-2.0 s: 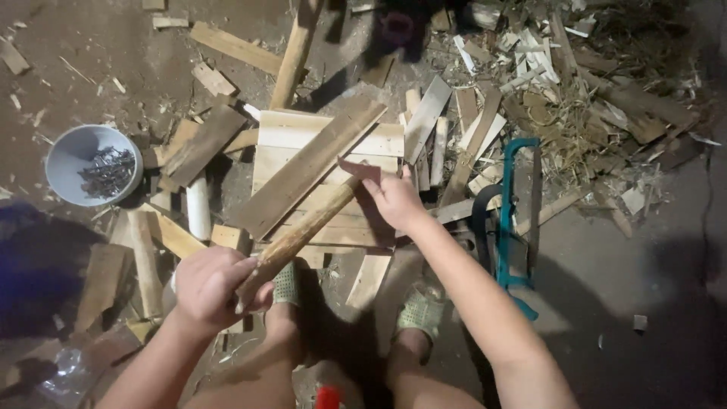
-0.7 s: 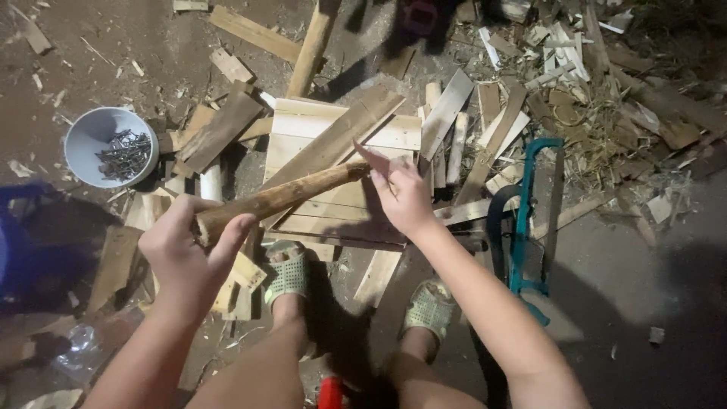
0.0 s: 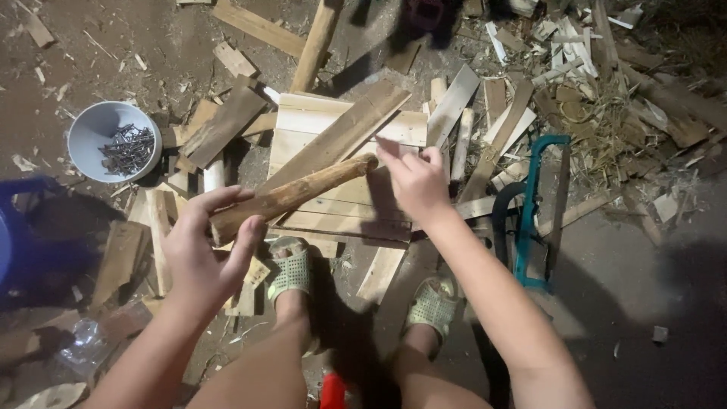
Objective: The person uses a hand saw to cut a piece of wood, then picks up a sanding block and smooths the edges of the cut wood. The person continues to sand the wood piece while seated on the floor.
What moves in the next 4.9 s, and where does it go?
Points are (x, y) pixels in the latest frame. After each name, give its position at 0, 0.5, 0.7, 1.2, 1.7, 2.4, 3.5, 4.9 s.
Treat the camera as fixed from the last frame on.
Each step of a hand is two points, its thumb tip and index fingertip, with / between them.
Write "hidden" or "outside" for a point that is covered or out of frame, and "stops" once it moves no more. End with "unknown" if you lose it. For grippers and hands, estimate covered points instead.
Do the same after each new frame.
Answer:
long brown wooden stick: (295, 194) (295, 200) (295, 201) (298, 199) (291, 198) (304, 193) (308, 210) (306, 197)
piece of sandpaper: (389, 150) (378, 151) (378, 149) (392, 136) (344, 165) (308, 192) (359, 158) (347, 158)
left hand: (259, 218)/(237, 187) (268, 224)/(254, 198) (267, 225)/(254, 199) (266, 224)/(252, 200) (265, 218)/(241, 191) (277, 239)/(256, 200) (299, 244)/(278, 217) (286, 227)/(260, 207)
right hand: (391, 163)/(376, 150) (374, 159)/(361, 155) (374, 158)/(365, 154) (390, 152)/(379, 143) (335, 188)/(326, 168) (311, 274)/(287, 226) (357, 178)/(361, 139) (347, 185)/(347, 179)

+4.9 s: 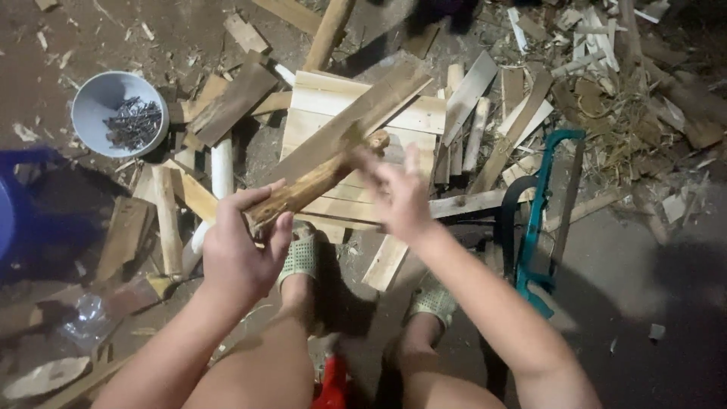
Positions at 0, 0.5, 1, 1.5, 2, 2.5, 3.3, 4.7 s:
long brown wooden stick: (315, 182) (313, 181) (312, 181) (315, 190) (313, 195) (316, 194) (315, 197) (315, 188)
piece of sandpaper: (357, 143) (334, 149) (392, 135) (378, 139) (374, 143) (376, 140) (378, 147) (397, 138)
left hand: (292, 212)/(266, 190) (296, 212)/(265, 190) (296, 215)/(261, 192) (305, 221)/(274, 200) (309, 223)/(279, 200) (307, 226)/(280, 202) (308, 226)/(281, 205) (300, 225)/(270, 201)
right hand: (356, 172)/(356, 165) (346, 184)/(341, 170) (393, 153)/(403, 143) (376, 159)/(365, 150) (367, 159)/(362, 156) (373, 154)/(371, 153) (370, 158)/(368, 161) (394, 152)/(391, 142)

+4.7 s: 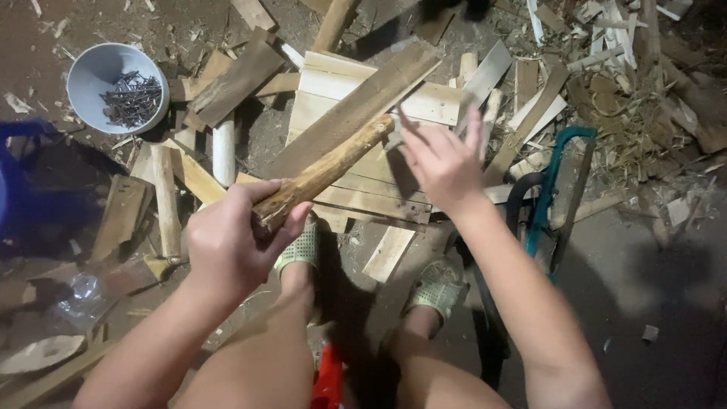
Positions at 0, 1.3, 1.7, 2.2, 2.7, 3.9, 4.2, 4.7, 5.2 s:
long brown wooden stick: (324, 172) (325, 170) (317, 169) (307, 183) (296, 176) (349, 179) (442, 187) (425, 162) (424, 150)
piece of sandpaper: (409, 123) (396, 124) (445, 92) (375, 127) (374, 122) (447, 145) (487, 170) (500, 151) (542, 172)
left hand: (307, 209)/(276, 182) (307, 225)/(276, 183) (296, 202)/(262, 178) (301, 216)/(267, 186) (286, 211)/(255, 175) (380, 180)/(363, 135) (462, 218)/(464, 169) (480, 214)/(476, 186) (494, 211)/(501, 164)
right hand: (404, 137)/(402, 127) (391, 124)/(394, 134) (437, 115)/(427, 93) (377, 148)/(364, 141) (379, 157)/(370, 136) (477, 167)/(477, 145) (518, 206)/(523, 174) (475, 239)/(471, 203) (499, 228)/(477, 210)

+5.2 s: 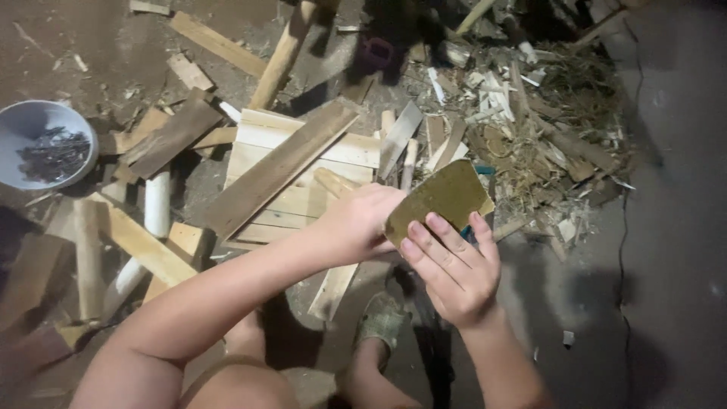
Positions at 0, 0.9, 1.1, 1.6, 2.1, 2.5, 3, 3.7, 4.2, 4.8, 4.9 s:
long brown wooden stick: (352, 195) (317, 158) (313, 160) (322, 175) (323, 163) (312, 153) (305, 143) (322, 144) (321, 146) (156, 195) (146, 201)
piece of sandpaper: (441, 204) (462, 215) (451, 212) (351, 186) (341, 178) (332, 172) (330, 168) (331, 167) (344, 179) (410, 200) (413, 200)
left hand: (415, 240)/(414, 201) (312, 139)/(337, 148) (294, 136)/(331, 149) (347, 196)/(336, 188) (324, 190)/(314, 170) (289, 119)/(293, 135) (285, 112)/(275, 114) (306, 158)/(306, 130) (299, 147)/(300, 109) (146, 183)/(129, 181) (110, 178)/(111, 158)
right hand: (418, 252)/(398, 240) (460, 238)/(454, 219) (449, 235)/(441, 219) (345, 171)/(321, 177) (343, 181)/(332, 188) (335, 183)/(333, 188) (332, 190)/(327, 186) (327, 188)/(324, 181) (337, 188)/(340, 185) (429, 212)/(421, 211) (436, 210)/(426, 209)

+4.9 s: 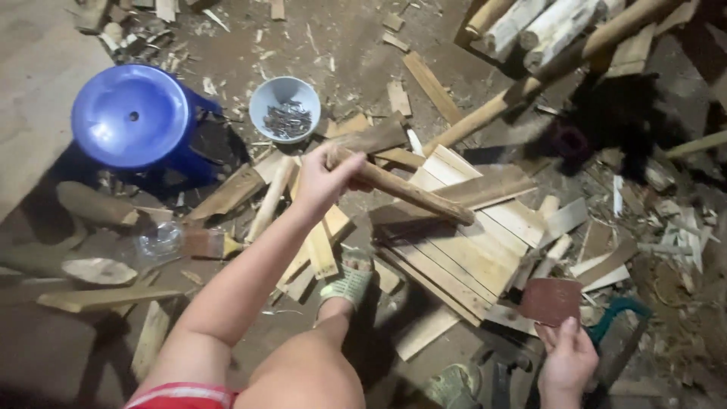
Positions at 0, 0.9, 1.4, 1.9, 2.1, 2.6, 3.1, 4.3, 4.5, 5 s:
long brown wooden stick: (400, 187) (364, 168) (386, 205) (386, 205) (386, 205) (386, 205) hidden hidden hidden hidden
piece of sandpaper: (550, 301) (542, 302) (544, 311) (542, 317) (543, 317) (543, 317) (548, 280) (498, 287) (523, 277) (479, 268)
short pale wooden stick: (269, 200) (269, 200) (279, 205) (280, 194) (277, 180) (324, 169) (418, 243) (435, 282) (433, 282) (396, 306)
left hand: (359, 159)/(361, 146) (332, 191)/(335, 194) (292, 179)/(294, 195) (291, 194)/(281, 195) (286, 177)/(279, 174) (320, 154)/(336, 151) (438, 243)/(438, 235) (476, 280)/(462, 293) (478, 290)/(448, 287) (445, 303)/(447, 297)
right hand: (573, 325)/(559, 318) (566, 320)/(552, 311) (571, 329)/(558, 322) (571, 334)/(560, 331) (570, 333)/(558, 325) (571, 335)/(558, 330) (536, 315)/(544, 294) (487, 309)/(469, 291) (508, 304)/(492, 283) (483, 297)/(459, 280)

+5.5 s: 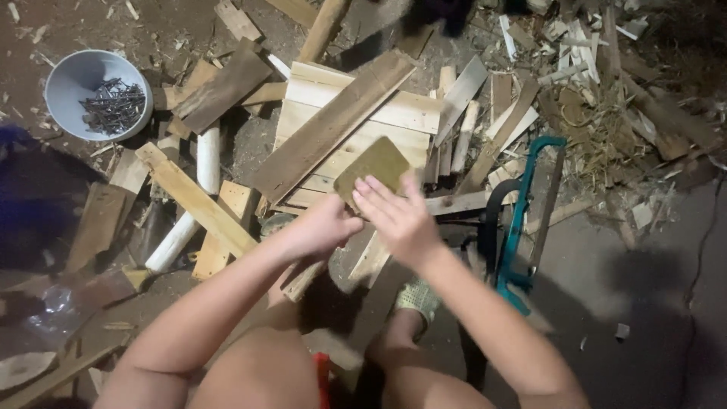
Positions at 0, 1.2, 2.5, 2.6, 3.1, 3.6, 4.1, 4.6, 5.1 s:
piece of sandpaper: (373, 174) (436, 161) (369, 125) (346, 123) (288, 148) (293, 140) stops
short pale wooden stick: (321, 254) (315, 180) (266, 156) (269, 164) (249, 166) (245, 161) (253, 162) (257, 178) (253, 180)
left hand: (360, 225)/(354, 231) (321, 153)/(329, 153) (212, 136)/(256, 146) (234, 157)/(271, 167) (189, 150)/(255, 127) (147, 148)/(253, 107) (160, 143)/(248, 161) (168, 174)/(245, 187) (159, 176)/(237, 189)
right hand: (374, 203)/(354, 193) (440, 186)/(434, 170) (378, 155)/(365, 131) (357, 140)/(339, 120) (294, 162)/(281, 153) (309, 153)/(301, 157) (295, 147)/(286, 154) (308, 152)/(305, 153) (311, 144)/(306, 152)

